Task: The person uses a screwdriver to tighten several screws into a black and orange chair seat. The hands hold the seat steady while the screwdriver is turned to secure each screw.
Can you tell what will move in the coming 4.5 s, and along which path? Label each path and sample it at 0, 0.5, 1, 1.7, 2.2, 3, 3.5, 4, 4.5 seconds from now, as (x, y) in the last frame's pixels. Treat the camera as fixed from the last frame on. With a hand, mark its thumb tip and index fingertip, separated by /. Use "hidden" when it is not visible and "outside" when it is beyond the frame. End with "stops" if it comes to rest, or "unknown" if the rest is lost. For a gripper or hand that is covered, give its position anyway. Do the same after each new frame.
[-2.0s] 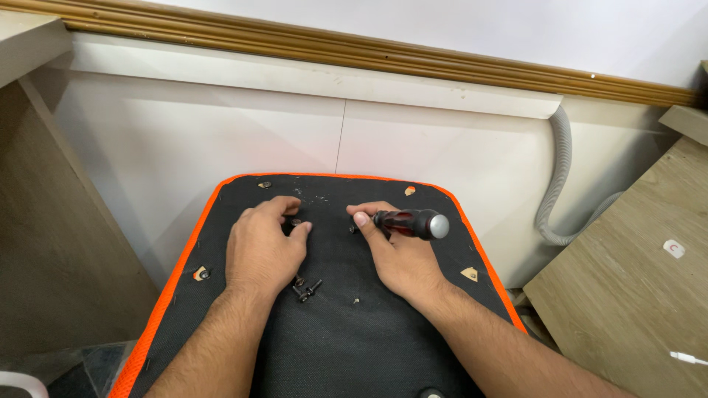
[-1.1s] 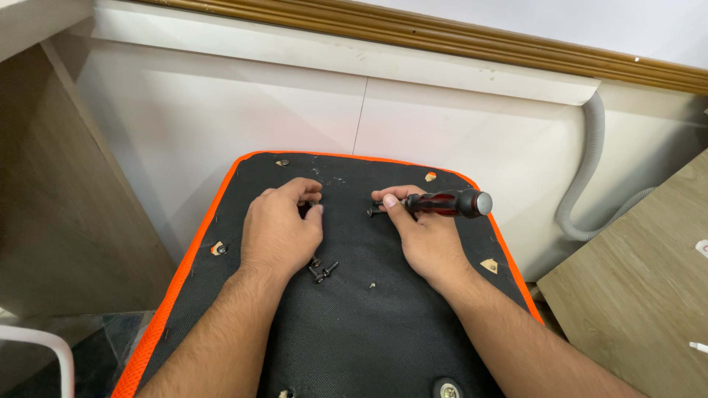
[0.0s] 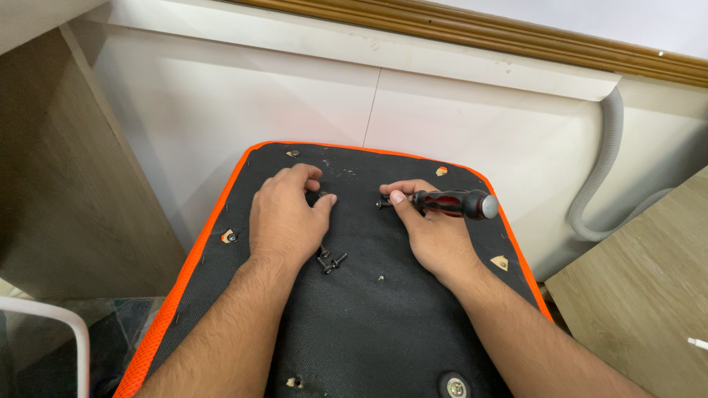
red and black screwdriver: (433, 201) (431, 201) (429, 203) (429, 196) (424, 160) (445, 162) (457, 165) (507, 161) (497, 156)
left hand: (326, 201)/(315, 179) (322, 197)/(323, 173) (322, 198)/(319, 183) (329, 197)/(318, 178) (321, 199)/(320, 186) (328, 199)/(322, 179) (318, 198)/(323, 179) (330, 196)/(325, 176) (412, 210)/(407, 209)
right hand: (393, 194)/(384, 195) (392, 194)/(382, 194) (391, 194)/(381, 194) (389, 189)/(381, 187) (378, 169)/(366, 180) (406, 170)/(394, 179) (417, 170)/(402, 177) (467, 160)/(449, 169) (461, 166)/(450, 181)

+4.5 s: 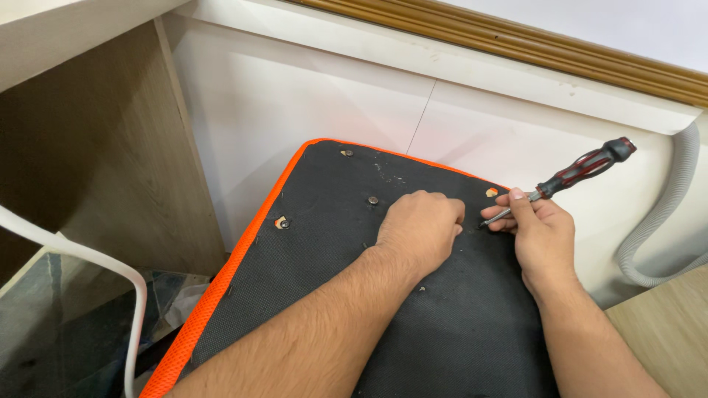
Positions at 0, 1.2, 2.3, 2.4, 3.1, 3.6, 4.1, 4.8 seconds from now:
red and black screwdriver: (556, 185) (561, 185) (539, 171) (540, 170) (530, 168) (512, 169) (517, 168) (526, 169)
left hand: (459, 228)/(453, 227) (485, 223)/(480, 224) (484, 221)/(474, 221) (484, 223)/(474, 223) (487, 225)/(472, 226) stops
right hand: (515, 190)/(500, 203) (522, 191)/(504, 202) (495, 189)/(492, 200) (495, 190)/(491, 197) (490, 194)/(493, 204) (486, 197)/(488, 199) (491, 193)/(485, 194) (489, 195)/(498, 202)

